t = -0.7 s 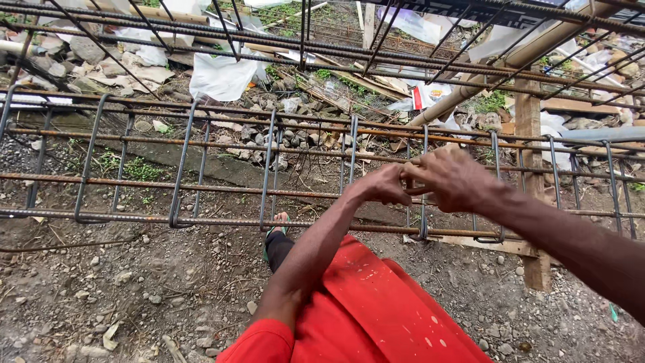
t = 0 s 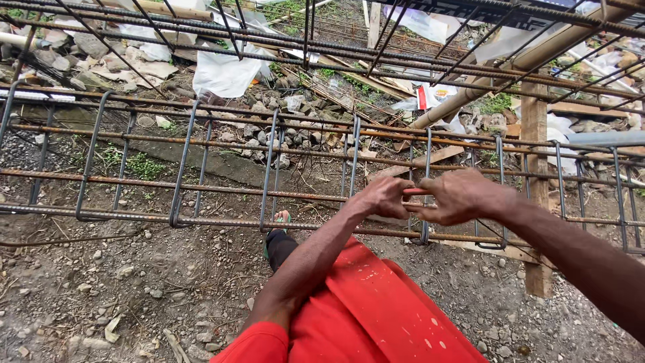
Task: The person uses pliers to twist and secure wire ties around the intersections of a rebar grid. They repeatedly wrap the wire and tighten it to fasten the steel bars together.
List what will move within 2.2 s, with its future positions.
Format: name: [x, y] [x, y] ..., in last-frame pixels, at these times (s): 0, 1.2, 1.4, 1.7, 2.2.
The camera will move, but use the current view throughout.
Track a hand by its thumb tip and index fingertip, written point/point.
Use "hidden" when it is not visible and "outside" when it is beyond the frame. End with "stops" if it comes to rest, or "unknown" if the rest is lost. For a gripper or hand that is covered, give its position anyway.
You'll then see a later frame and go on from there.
red-handled pliers: [411, 197] [410, 197] [410, 200] [412, 199] [414, 219]
left hand: [404, 215]/[406, 203] [402, 204]/[407, 185] [409, 202]/[407, 192] [407, 205]/[404, 206] [409, 220]/[404, 218]
right hand: [420, 214]/[431, 198] [434, 189]/[420, 178] [436, 207]/[425, 194] [436, 206]/[428, 203] [430, 237]/[436, 237]

